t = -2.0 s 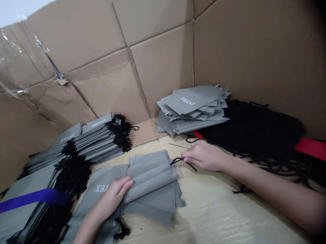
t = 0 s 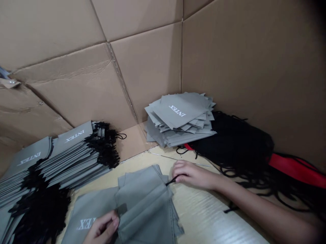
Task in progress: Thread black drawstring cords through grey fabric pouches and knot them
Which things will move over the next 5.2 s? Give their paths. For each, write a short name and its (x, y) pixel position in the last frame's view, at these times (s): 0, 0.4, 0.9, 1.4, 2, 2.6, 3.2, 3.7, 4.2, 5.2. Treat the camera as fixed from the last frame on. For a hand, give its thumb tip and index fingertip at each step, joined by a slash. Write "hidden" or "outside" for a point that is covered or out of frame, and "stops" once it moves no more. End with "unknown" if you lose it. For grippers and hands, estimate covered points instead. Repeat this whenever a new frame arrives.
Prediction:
grey fabric pouch: (144, 207) (142, 207) (143, 205) (144, 206) (143, 206) (169, 196) (152, 185) (152, 184) (152, 184) (168, 198)
black drawstring cord: (173, 180) (174, 180) (174, 181) (174, 179) (175, 181) (170, 175) (150, 164) (159, 166) (147, 159) (159, 171)
left hand: (119, 219)/(112, 232) (119, 219)/(112, 232) (118, 219)/(111, 233) (118, 222)/(109, 234) (111, 208)/(110, 207) (162, 184)/(166, 187) (155, 166)/(151, 186) (159, 168)/(156, 174) (147, 159)/(148, 173) (160, 172)/(157, 172)
right hand: (174, 179)/(174, 183) (181, 175)/(178, 179) (179, 185)/(178, 182) (182, 172)/(176, 175) (189, 171)/(179, 174) (188, 160)/(176, 170) unknown

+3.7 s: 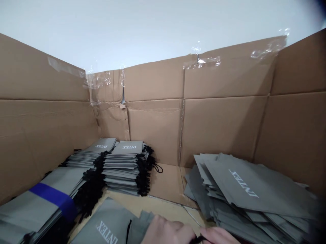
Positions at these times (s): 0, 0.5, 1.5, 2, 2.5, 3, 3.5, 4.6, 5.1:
black drawstring cord: (198, 239) (188, 216) outside outside outside (187, 232) (187, 231) outside outside
left hand: (199, 242)/outside (192, 217)/(184, 235) outside/(197, 243) outside outside (189, 236)/(180, 234) (186, 233)/(179, 234) outside outside

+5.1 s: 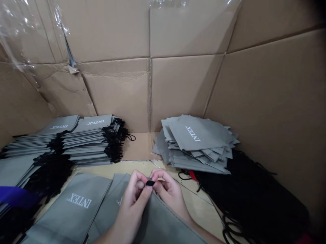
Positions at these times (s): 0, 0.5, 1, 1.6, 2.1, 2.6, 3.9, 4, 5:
grey fabric pouch: (160, 224) (158, 230) (151, 211) (151, 220) (149, 230) (148, 227) (146, 226) (147, 221) (135, 232)
black drawstring cord: (150, 183) (151, 187) (151, 185) (154, 183) (155, 187) (155, 182) (156, 191) (155, 189) (156, 187)
left hand: (153, 182)/(148, 187) (153, 187)/(147, 188) (153, 185)/(150, 184) (152, 188)/(151, 188) (157, 188)/(149, 188) (155, 184)/(156, 190) (148, 192)/(154, 197) (145, 192)/(152, 198) (155, 191)/(142, 200)
right hand: (154, 180)/(153, 183) (159, 186)/(153, 194) (155, 181)/(153, 187) (157, 169)/(155, 179) (153, 180)/(159, 193) (153, 171)/(160, 183) (151, 178)/(162, 193) (152, 179)/(163, 192) (143, 191)/(152, 199)

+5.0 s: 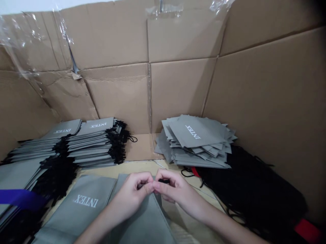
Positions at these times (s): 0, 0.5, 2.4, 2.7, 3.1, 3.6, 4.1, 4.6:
grey fabric pouch: (145, 222) (150, 221) (143, 209) (140, 221) (141, 231) (138, 235) (136, 238) (139, 231)
black drawstring cord: (162, 181) (156, 192) (156, 179) (155, 178) (157, 180) (159, 185) (157, 184) (156, 179)
left hand: (162, 184)/(150, 195) (160, 191)/(148, 206) (153, 171)/(156, 181) (153, 173)/(156, 181) (157, 177)/(160, 187) (160, 182)/(159, 190) (158, 185)/(157, 188) (159, 183)/(155, 181)
right hand: (151, 185)/(159, 193) (157, 185)/(166, 198) unknown

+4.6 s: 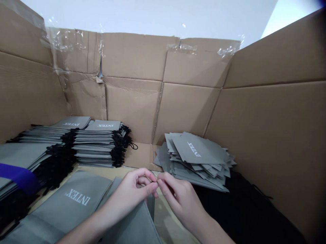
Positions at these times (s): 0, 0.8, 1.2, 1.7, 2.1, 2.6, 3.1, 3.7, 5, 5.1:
grey fabric pouch: (135, 227) (141, 225) (144, 228) (135, 218) (100, 213) (126, 208) (136, 220) (139, 221) (140, 220) (145, 222)
black drawstring cord: (157, 181) (154, 190) (158, 192) (158, 182) (100, 158) (99, 174) (155, 183) (163, 176) (157, 179) (157, 179)
left hand: (161, 184)/(156, 183) (160, 189)/(155, 174) (161, 199)/(160, 184) (156, 179)/(154, 174) (107, 149)/(106, 151) (116, 162)/(119, 176) (157, 187)/(157, 190) (152, 179)/(148, 192) (161, 183)/(162, 198) (161, 183)/(161, 198)
right hand: (159, 182)/(158, 190) (152, 185)/(156, 198) (156, 187)/(169, 201) (160, 172)/(161, 189) unknown

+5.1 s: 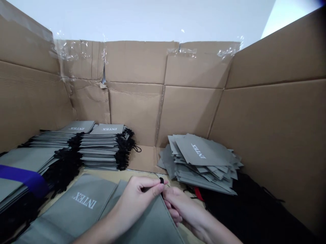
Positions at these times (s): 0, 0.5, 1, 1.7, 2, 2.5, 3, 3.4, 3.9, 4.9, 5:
grey fabric pouch: (150, 225) (140, 224) (145, 225) (140, 234) (143, 239) outside (155, 243) (154, 231) (151, 232) (158, 216) (158, 214)
black drawstring cord: (161, 181) (158, 188) (155, 183) (161, 199) (159, 189) (164, 196) (161, 182) (159, 179) (161, 192) (163, 187) (161, 184)
left hand: (165, 185)/(166, 200) (155, 190)/(157, 194) (155, 182)/(154, 191) (163, 198)/(164, 201) (162, 197)/(167, 197) (167, 203)/(171, 208) (162, 184)/(160, 200) (161, 182)/(156, 195) (165, 194)/(164, 204) (165, 190)/(163, 202) (163, 187)/(160, 199)
right hand: (155, 188)/(166, 206) (159, 185)/(172, 198) (158, 184)/(158, 189) (164, 193)/(157, 196) (165, 192)/(163, 193) (163, 194)/(167, 197) (164, 179)/(160, 184) (162, 184)/(160, 180) (162, 186)/(163, 193) (168, 176)/(162, 184) (167, 175)/(160, 182)

